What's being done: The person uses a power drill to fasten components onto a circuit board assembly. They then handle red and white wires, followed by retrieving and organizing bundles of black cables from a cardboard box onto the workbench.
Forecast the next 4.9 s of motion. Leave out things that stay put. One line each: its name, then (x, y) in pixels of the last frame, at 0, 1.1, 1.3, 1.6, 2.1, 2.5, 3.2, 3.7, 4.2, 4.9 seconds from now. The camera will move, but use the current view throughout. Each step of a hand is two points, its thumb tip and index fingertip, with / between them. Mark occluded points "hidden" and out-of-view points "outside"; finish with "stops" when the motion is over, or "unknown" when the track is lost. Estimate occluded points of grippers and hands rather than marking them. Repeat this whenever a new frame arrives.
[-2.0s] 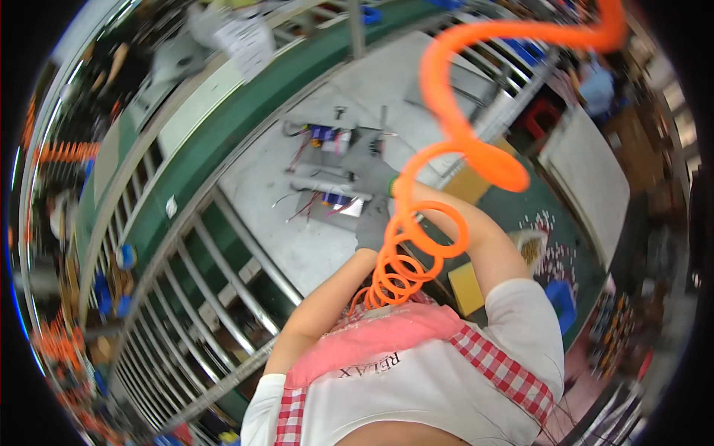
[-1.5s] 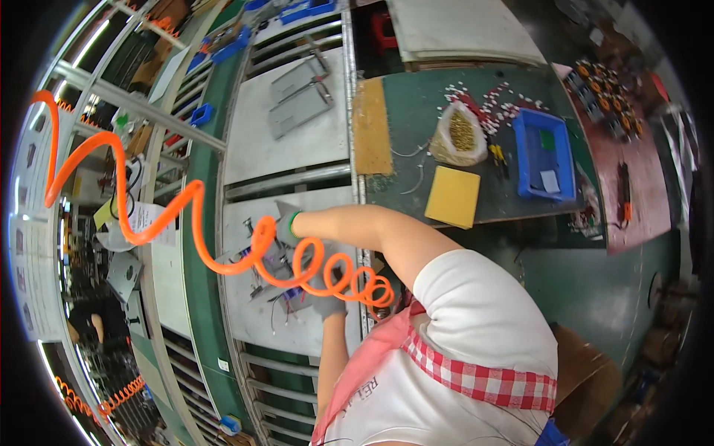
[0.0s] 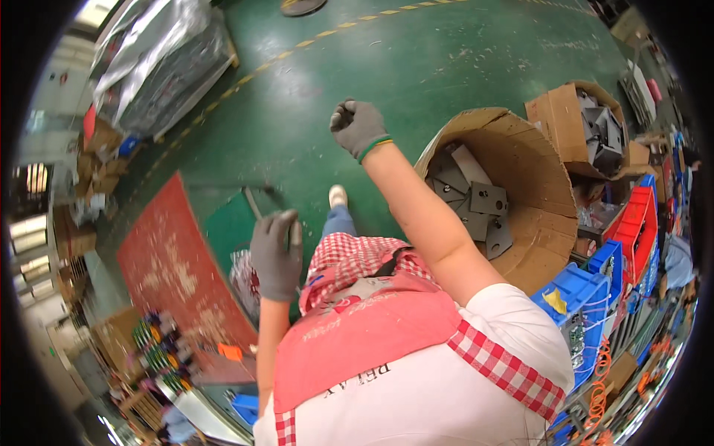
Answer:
left hand: (293, 226)/(289, 211) outside outside outside unknown
right hand: (348, 103)/(346, 101) outside outside outside outside outside outside outside outside outside

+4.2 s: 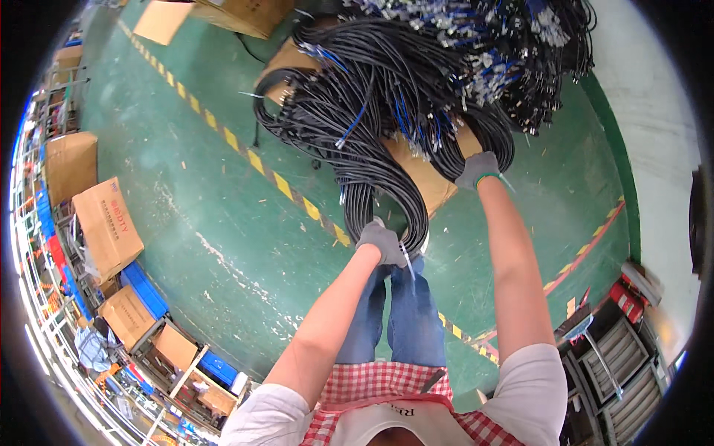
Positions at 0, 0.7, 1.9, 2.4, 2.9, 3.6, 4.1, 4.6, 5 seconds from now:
zip-tied black cable bundle: (346, 156) (301, 304) (214, 207) (222, 185) (207, 232) (115, 248) (109, 227) (65, 177) (60, 135)
zip-tied black cable bundle: (407, 84) (395, 86) (376, 108) (377, 67) (363, 91) hidden hidden (126, 42) (95, 41)
left hand: (401, 260)/(385, 247) (325, 416)/(323, 407) (225, 258)/(245, 255) (229, 240)/(244, 235) (216, 253)/(232, 242) (113, 276)/(106, 255) (103, 239)/(107, 226) (68, 192)/(72, 185) (57, 149)/(62, 148)
right hand: (464, 178)/(473, 168) (410, 258)/(414, 258) (293, 51)/(302, 34) outside (273, 65)/(268, 84) (129, 177)/(140, 168) (97, 88)/(105, 81) (84, 54)/(88, 52) (68, 58)/(70, 56)

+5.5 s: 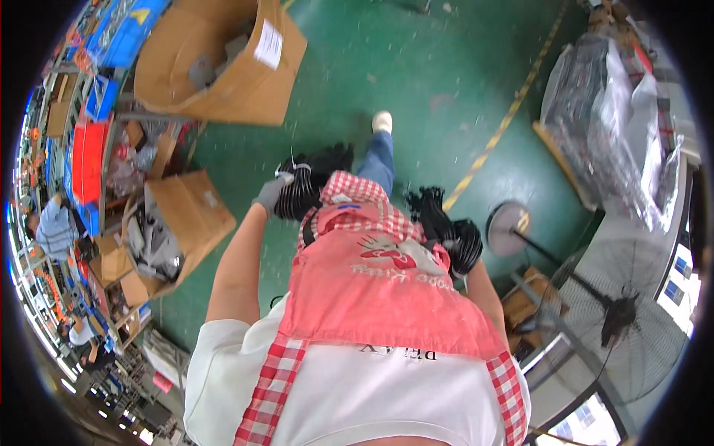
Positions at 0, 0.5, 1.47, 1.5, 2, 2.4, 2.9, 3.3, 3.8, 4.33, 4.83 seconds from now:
zip-tied black cable bundle: (310, 181) (319, 37) outside outside outside outside stops
zip-tied black cable bundle: (448, 229) (484, 73) outside outside outside outside outside outside outside outside outside
left hand: (286, 179)/(290, 182) (305, 40)/(311, 47) outside outside outside outside outside outside outside outside outside
right hand: (442, 240)/(455, 229) (469, 64)/(475, 71) outside outside outside outside outside outside outside outside outside

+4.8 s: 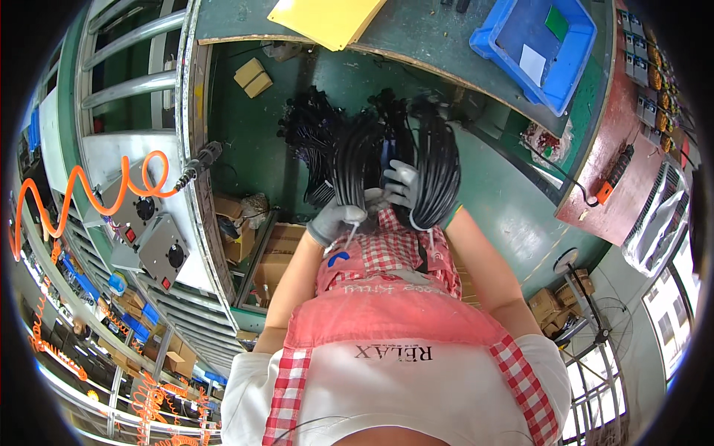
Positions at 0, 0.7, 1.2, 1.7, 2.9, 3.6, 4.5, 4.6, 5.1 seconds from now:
zip-tied black cable bundle: (413, 167) (344, 208) (331, 278) (375, 387) outside outside outside outside (279, 44)
left hand: (359, 214)/(381, 191) (339, 291)/(343, 260) (242, 359)/(238, 321) (197, 343)/(198, 293) outside (307, 70)/(237, 40) (271, 48)/(275, 43) (270, 44)/(277, 42) (247, 119)/(235, 97)
right hand: (401, 165)/(391, 165) (381, 140)/(347, 134) (498, 219)/(468, 161) unknown

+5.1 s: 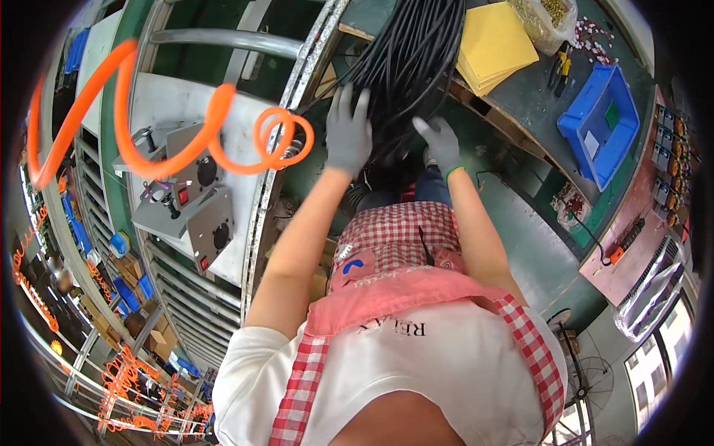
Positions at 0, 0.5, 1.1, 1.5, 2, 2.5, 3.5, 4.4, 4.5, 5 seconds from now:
zip-tied black cable bundle: (385, 178) (385, 178) (389, 156) (397, 149) (384, 165) (391, 171) (448, 179) (413, 258) (412, 274) (448, 374)
zip-tied black cable bundle: (407, 61) (409, 7) stops
left hand: (364, 118)/(366, 93) (348, 191)/(339, 191) (372, 195)/(377, 208) (348, 189)/(358, 189) (319, 220)/(329, 213) (345, 226)/(352, 223) (379, 199)/(403, 185) (346, 262)/(382, 248) (348, 268)/(382, 259) (318, 275)/(361, 276)
right hand: (421, 124)/(428, 123) (411, 202)/(413, 199) (401, 211)/(404, 206) (388, 199)/(391, 194) (443, 230)/(439, 224) (445, 215)/(449, 205) (445, 201)/(414, 200) (422, 178)/(450, 181) (447, 198)/(467, 201) (532, 357)/(561, 332)

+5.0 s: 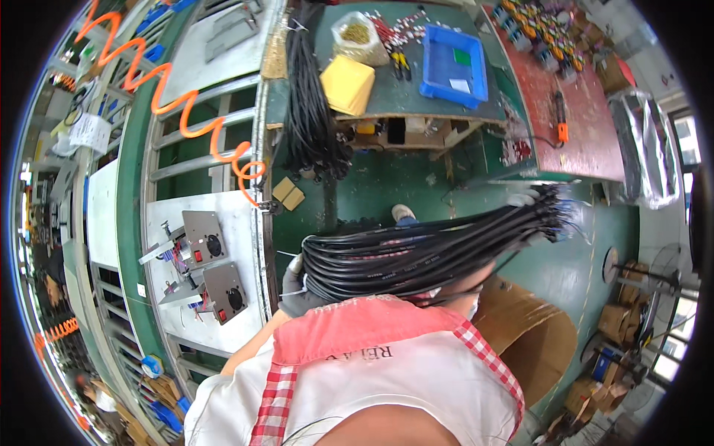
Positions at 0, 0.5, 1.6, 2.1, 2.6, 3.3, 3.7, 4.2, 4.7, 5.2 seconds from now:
zip-tied black cable bundle: (418, 254) (383, 139) (291, 61) (290, 66) (298, 79) (282, 152) hidden hidden hidden hidden
left hand: (295, 256)/(327, 247) (245, 240)/(263, 215) (281, 75)/(256, 85) (297, 84)/(273, 91) (295, 78)/(277, 89) (307, 385)/(301, 390) outside (407, 438)/(407, 437) (412, 438)/(412, 436) outside
right hand: (544, 238)/(544, 196) outside (330, 14)/(334, 20) outside (307, 8)/(305, 5) (260, 98)/(256, 101) (239, 279)/(234, 265) (230, 326)/(228, 312) (224, 328)/(226, 320) (282, 390)/(275, 379)

